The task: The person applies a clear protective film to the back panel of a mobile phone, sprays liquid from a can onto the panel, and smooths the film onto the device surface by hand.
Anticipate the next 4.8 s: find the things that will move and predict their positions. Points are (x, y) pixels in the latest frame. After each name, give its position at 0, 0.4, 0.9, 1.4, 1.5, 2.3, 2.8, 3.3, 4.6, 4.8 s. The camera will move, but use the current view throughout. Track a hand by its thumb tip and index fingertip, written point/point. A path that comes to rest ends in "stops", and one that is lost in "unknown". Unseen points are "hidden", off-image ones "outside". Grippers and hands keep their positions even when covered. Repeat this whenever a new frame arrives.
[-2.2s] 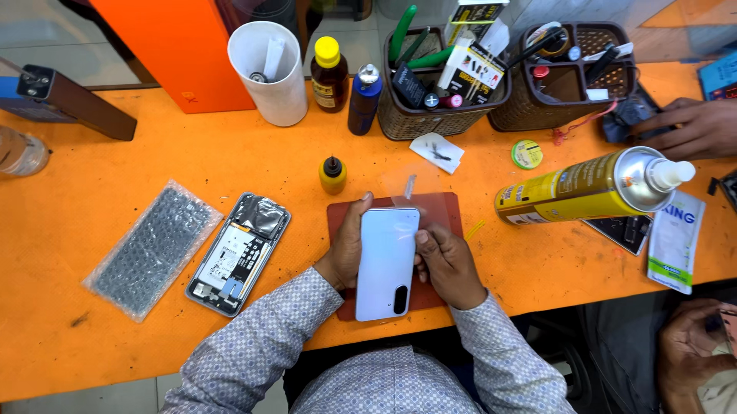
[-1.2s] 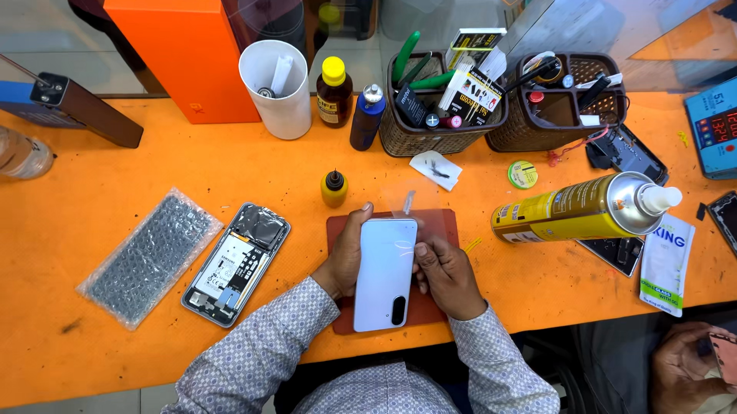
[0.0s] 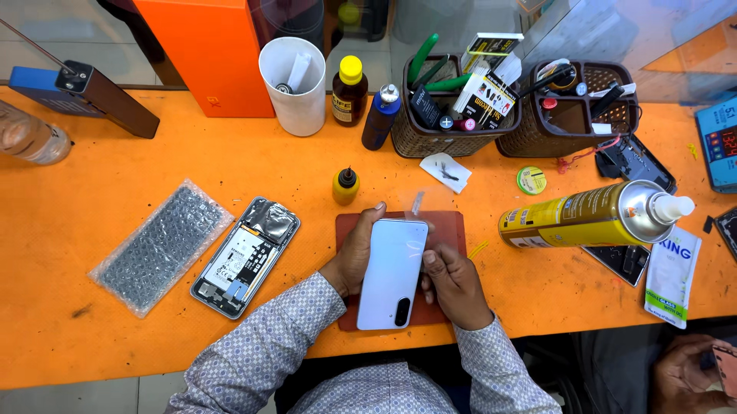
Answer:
light blue smartphone: (391, 275) (387, 269) (388, 262) (389, 269) (388, 268) (387, 260) stops
clear plastic film: (428, 223) (423, 213) (420, 216) (434, 217) (431, 215) (424, 205) (424, 198) (425, 201) (424, 207) (425, 207)
yellow spray can: (585, 217) (585, 217) (570, 230) (488, 305) (490, 302) (555, 179) stops
left hand: (380, 203)/(428, 227) (358, 192)/(420, 215) (357, 183)/(416, 194) (354, 185)/(412, 191) (353, 184)/(411, 190) (349, 181)/(409, 187) (359, 184)/(419, 201) (364, 182)/(419, 198) (368, 188)/(419, 204) (368, 189)/(419, 206)
right hand: (428, 251)/(421, 269) (571, 227)/(666, 234) (558, 214)/(653, 188) (454, 287)/(484, 222) (455, 288)/(485, 223) (556, 177)/(661, 163) (430, 219)/(423, 221) (426, 223)/(423, 224) (421, 229)/(420, 230) (423, 235)/(421, 236)

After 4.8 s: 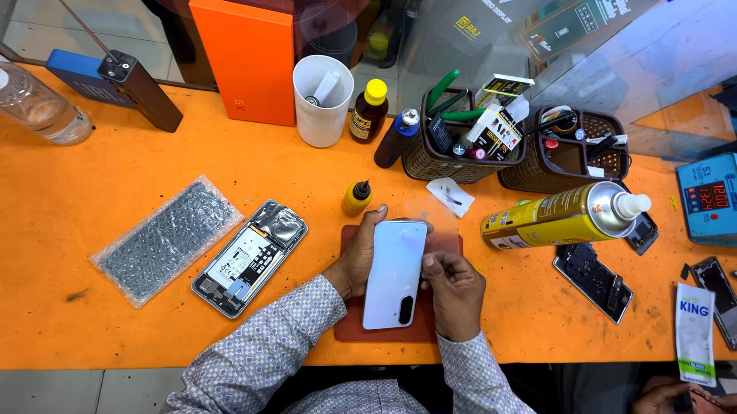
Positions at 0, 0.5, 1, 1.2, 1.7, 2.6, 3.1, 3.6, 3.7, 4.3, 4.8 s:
light blue smartphone: (394, 275) (395, 276) (395, 274) (394, 274) (393, 275) (394, 274) (393, 283) (394, 264) (396, 265) (404, 242) (402, 249)
right hand: (428, 257)/(425, 259) (428, 256)/(425, 257) (427, 251)/(424, 253) (426, 253)/(423, 256) (426, 256)/(424, 259) (434, 255)/(430, 261) (428, 256)/(419, 265) (410, 223)/(406, 211) (389, 190)/(385, 171) unknown

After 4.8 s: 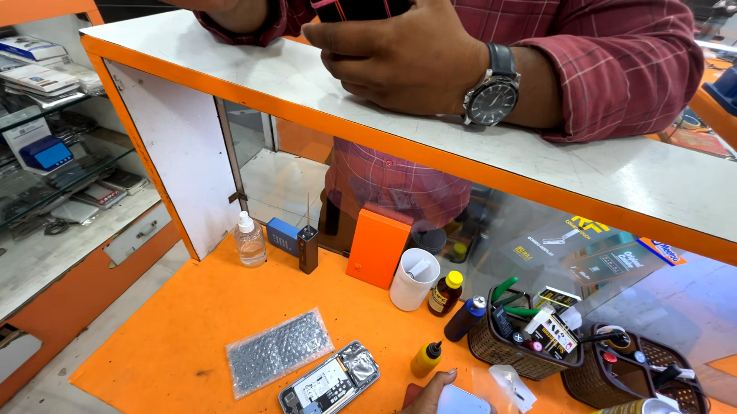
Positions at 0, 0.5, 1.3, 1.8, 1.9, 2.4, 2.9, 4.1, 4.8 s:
light blue smartphone: (463, 405) outside outside stops
clear plastic film: hidden hidden (495, 397) (498, 408) (497, 409) (499, 410) (503, 411) outside outside
right hand: (360, 30)/(321, 22) (465, 345)/(453, 334) outside outside outside outside outside outside outside

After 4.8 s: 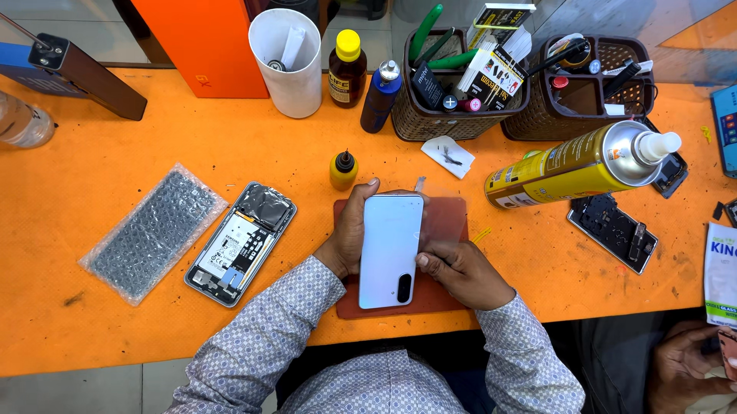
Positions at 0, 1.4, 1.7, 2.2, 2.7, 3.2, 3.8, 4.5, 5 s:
light blue smartphone: (390, 251) (391, 249) (390, 248) (390, 248) (390, 249) (389, 249) (396, 247) (406, 252) (406, 256)
clear plastic film: (440, 230) (445, 237) (445, 240) (444, 248) (444, 255) (443, 262) (453, 234) (449, 200) (456, 213)
left hand: (373, 182)/(423, 202) (370, 181)/(421, 195) (369, 180)/(420, 195) (367, 181)/(416, 193) (367, 182)/(417, 193) (365, 181)/(415, 192) (372, 176)/(417, 189) (379, 185)/(435, 200) (386, 192)/(440, 211)
right hand: (416, 258)/(419, 270) (419, 267)/(419, 271) (420, 274)/(420, 278) (420, 283)/(420, 287) (420, 290)/(419, 292) (421, 295)/(419, 296) (422, 258)/(421, 256) (454, 211)/(451, 206) (452, 228)/(451, 223)

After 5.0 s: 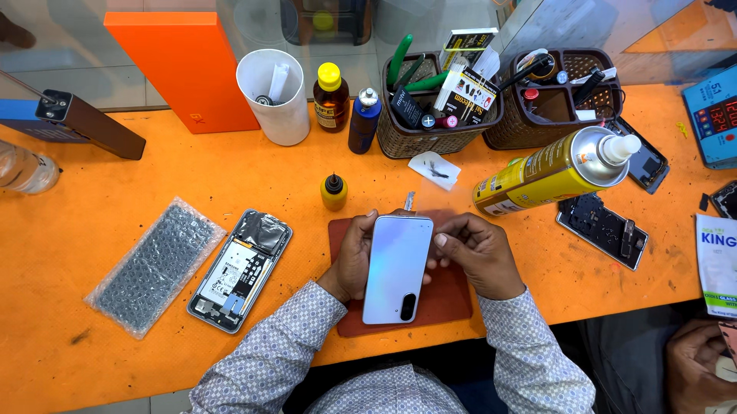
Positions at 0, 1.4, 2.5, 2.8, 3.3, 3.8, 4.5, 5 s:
light blue smartphone: (397, 269) (401, 277) (400, 280) (399, 283) (396, 290) (406, 251) (391, 259) (394, 260)
clear plastic film: (443, 224) (444, 230) (424, 227) (411, 227) (416, 226) (474, 256) (440, 279) (441, 275)
left hand: (374, 209)/(427, 223) (384, 217)/(438, 248) (397, 224)/(438, 255) (402, 226)/(441, 258) (408, 230)/(444, 270) (338, 206)/(414, 195) (335, 202)/(404, 195) (338, 200)/(414, 210)
right hand: (440, 238)/(439, 234) (441, 239)/(438, 234) (442, 241)/(440, 242) (430, 242)/(432, 238) (424, 248)/(420, 236) (464, 275)/(467, 267) (435, 274)/(431, 270) (433, 271)/(431, 268)

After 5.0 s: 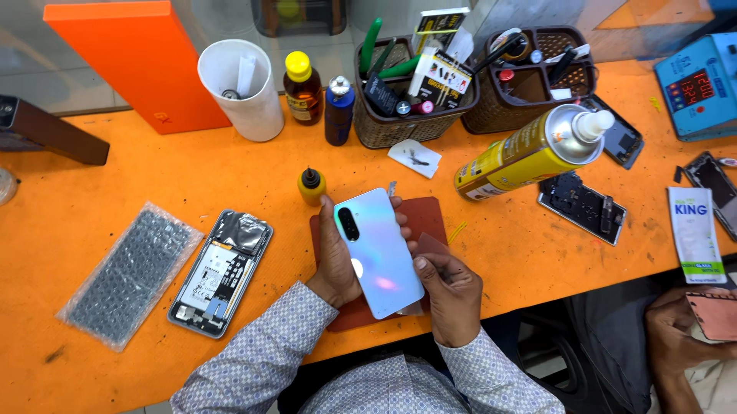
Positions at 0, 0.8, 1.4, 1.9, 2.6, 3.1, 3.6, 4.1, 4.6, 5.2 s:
light blue smartphone: (379, 253) (368, 243) (363, 242) (370, 242) (363, 237) (378, 251) stops
clear plastic film: (428, 265) (418, 262) (416, 258) (424, 261) (416, 257) (429, 258) (430, 261) (432, 269) (425, 274) (423, 273)
yellow spray can: (526, 154) (543, 199) (490, 338) (568, 272) (519, 157) stops
left hand: (318, 195)/(397, 200) (298, 196)/(391, 192) (290, 196)/(382, 194) (292, 195)/(385, 190) (299, 192)/(379, 187) (325, 200)/(374, 179) (327, 200)/(378, 186) (330, 197)/(379, 187) stops
right hand: (420, 262)/(418, 258) (528, 194)/(616, 148) (465, 324)/(485, 264) (551, 269)/(653, 239) (454, 252)/(448, 241) (424, 265)/(422, 266) (422, 267)/(421, 270) (424, 267)/(425, 280) (417, 271)/(413, 287) (416, 270)/(404, 265)

